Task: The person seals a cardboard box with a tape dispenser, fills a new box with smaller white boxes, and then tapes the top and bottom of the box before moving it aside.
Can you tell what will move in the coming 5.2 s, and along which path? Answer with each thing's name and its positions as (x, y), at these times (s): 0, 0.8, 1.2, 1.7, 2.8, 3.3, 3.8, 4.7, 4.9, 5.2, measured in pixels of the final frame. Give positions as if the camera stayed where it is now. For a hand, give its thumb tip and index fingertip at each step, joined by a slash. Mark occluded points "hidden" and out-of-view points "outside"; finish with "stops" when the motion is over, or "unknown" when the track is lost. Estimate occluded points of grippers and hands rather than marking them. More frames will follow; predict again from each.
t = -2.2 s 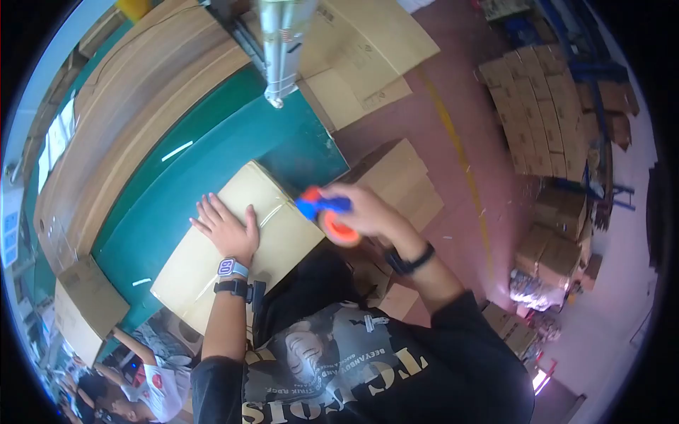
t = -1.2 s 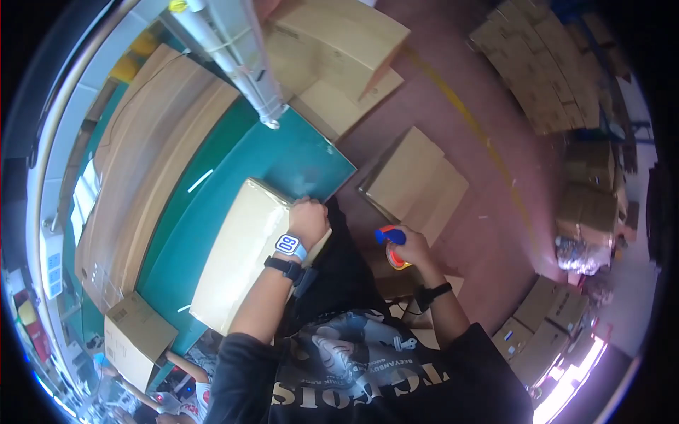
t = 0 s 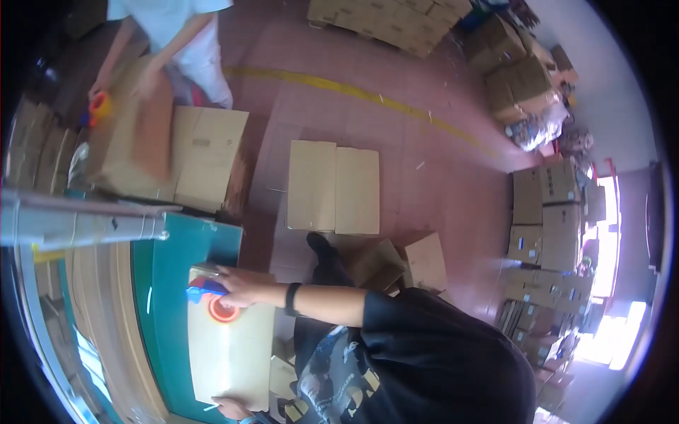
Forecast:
orange and blue tape dispenser: (215, 299) (380, 159) (370, 180) (373, 178) (226, 293) (241, 287) (220, 276) (218, 288) stops
brown cardboard box: (230, 339) (336, 165) (328, 171) (328, 161) hidden hidden hidden hidden hidden hidden
left hand: (214, 396)/(217, 401) (303, 175)/(287, 171) (309, 193)/(290, 189) (323, 278)/(323, 278) (255, 407)/(258, 404) (224, 386)/(218, 396) (233, 381)/(221, 392) (236, 386)/(224, 399) stops
right hand: (221, 301)/(210, 278) (379, 164)/(383, 167) (384, 176)/(383, 178) (394, 174)/(389, 175) (233, 297)/(233, 281) (243, 292)/(246, 276) (226, 287)/(230, 273) (224, 300)/(227, 284) stops

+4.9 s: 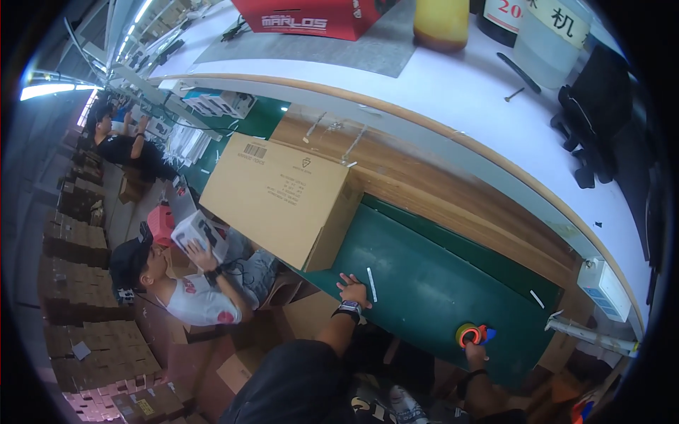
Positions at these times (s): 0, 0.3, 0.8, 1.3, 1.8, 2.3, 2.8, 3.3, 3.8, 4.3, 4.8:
orange and blue tape dispenser: (474, 336) (473, 334) (472, 335) (470, 332) (483, 368) (469, 374) (472, 368) (482, 327) (471, 326) stops
left hand: (368, 308)/(349, 274) (366, 307)/(349, 273) (367, 307)/(348, 273) (345, 291)/(330, 280) (332, 247)/(327, 248) (329, 248)/(320, 243) (335, 274)/(315, 276) (386, 308)/(371, 268) (384, 312)/(367, 269) (385, 314)/(367, 268) unknown
right hand: (465, 340)/(473, 341) (466, 340)/(474, 344) (466, 342)/(473, 347) (465, 339)/(469, 342) (479, 369)/(479, 365) (466, 379)/(460, 375) (465, 374)/(461, 374) (479, 329)/(485, 325) (473, 331)/(478, 326) stops

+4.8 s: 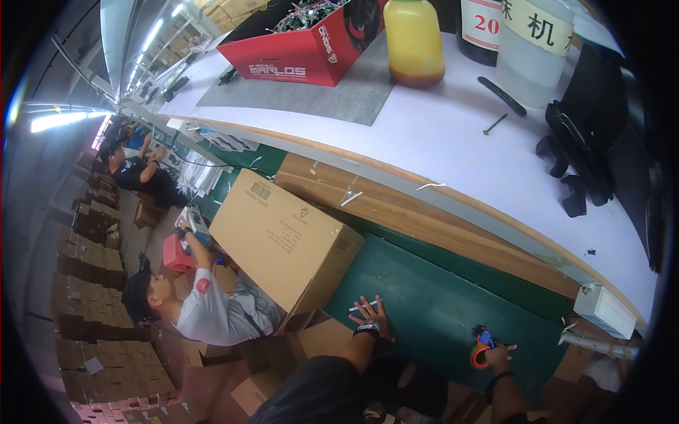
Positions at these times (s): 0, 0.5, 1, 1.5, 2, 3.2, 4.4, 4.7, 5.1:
orange and blue tape dispenser: (482, 349) (482, 349) (492, 352) (493, 394) (482, 377) (530, 379) (563, 297) (531, 335) (499, 360)
brown cardboard box: (285, 243) (285, 243) (285, 243) (275, 238) (300, 268) (509, 381) (528, 370) (514, 369) (512, 365)
right hand: (489, 349)/(491, 344) (484, 354)/(490, 346) (491, 354)/(495, 348) (493, 393)/(495, 387) (481, 383)/(487, 371) (531, 384)/(536, 381) (558, 306)/(554, 302) (530, 345)/(535, 339) (502, 365)/(512, 356)

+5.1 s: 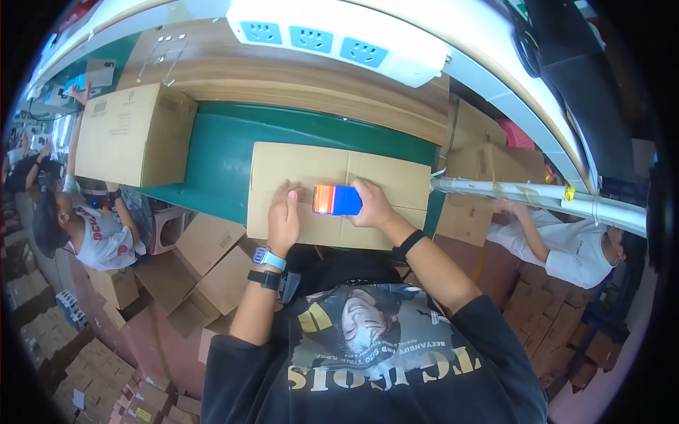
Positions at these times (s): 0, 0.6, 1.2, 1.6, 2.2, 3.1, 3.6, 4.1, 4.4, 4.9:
orange and blue tape dispenser: (336, 199) (334, 195) (324, 201) (315, 196) (436, 213) (432, 195) (422, 196) (372, 264) (368, 302) (414, 268)
brown cardboard box: (339, 197) (339, 197) (339, 197) (364, 196) (403, 204) (374, 207) (378, 214) (357, 221) (362, 226) (384, 223)
left hand: (303, 195)/(291, 179) (265, 181)/(268, 185) (256, 196)/(250, 181) (269, 213)/(270, 162) (387, 232)/(412, 195) (373, 261)/(393, 249) (368, 261)/(393, 247) (370, 254)/(393, 253) (378, 262)/(393, 259) (414, 211)/(417, 199)
right hand: (344, 206)/(352, 193) (345, 207)/(351, 191) (339, 213)/(333, 189) (339, 213)/(318, 191) (440, 223)/(439, 214) (438, 192)/(438, 181) (420, 192)/(425, 184) (372, 277)/(376, 270) (371, 297)/(377, 292) (422, 267)/(422, 260)

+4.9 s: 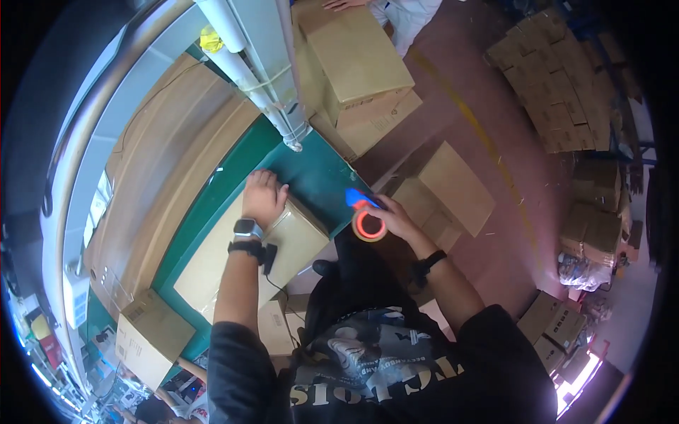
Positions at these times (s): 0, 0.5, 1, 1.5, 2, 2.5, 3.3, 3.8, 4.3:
orange and blue tape dispenser: (365, 215) (233, 187) (332, 309) (274, 169) (278, 178) (356, 221) (422, 280) (341, 230) (296, 235)
brown cardboard box: (251, 258) (244, 268) (251, 276) (264, 271) (271, 272) (278, 273) (295, 265) (282, 254) (297, 293)
left hand: (294, 191)/(286, 180) (303, 297)/(306, 294) (220, 251)/(212, 261) (277, 230)/(240, 230) unknown
right hand: (367, 208)/(367, 199) (236, 174)/(241, 165) (335, 284)/(327, 290) (278, 170)/(266, 156) (270, 172)/(267, 168) (357, 225)/(346, 206) (415, 276)/(418, 268) (342, 235)/(337, 211) (299, 243)/(305, 218)

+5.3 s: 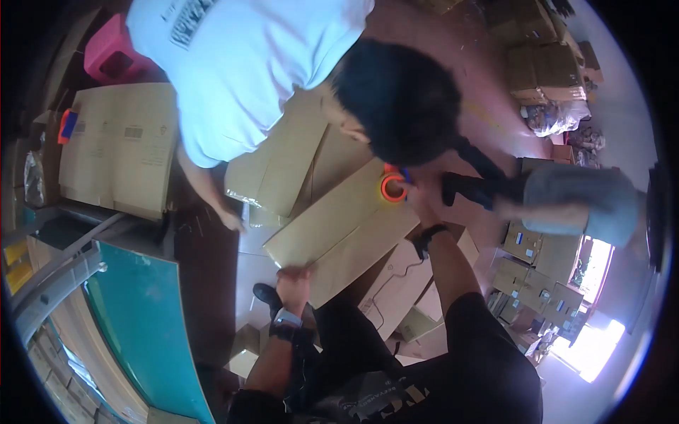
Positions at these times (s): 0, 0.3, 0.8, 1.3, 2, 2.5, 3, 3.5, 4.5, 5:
orange and blue tape dispenser: (395, 183) (377, 143) (318, 228) (244, 327) (219, 342) (180, 303) (200, 300) (201, 317) (208, 300) (206, 309)
brown cardboard box: (342, 231) (344, 186) (290, 218) (290, 218) hidden hidden hidden hidden hidden hidden
left hand: (304, 272)/(289, 274) (326, 250)/(314, 250) (288, 293)/(284, 288) outside outside (198, 391)/(187, 395) (210, 363)/(189, 363) (206, 371)/(196, 366) unknown
right hand: (391, 179)/(396, 166) (380, 144)/(381, 132) (335, 228)/(326, 214) (251, 328)/(243, 318) (221, 346)/(214, 336) (182, 313)/(176, 289) (202, 306)/(202, 290) (202, 326)/(201, 306) (213, 307)/(204, 286) (210, 317)/(203, 295)

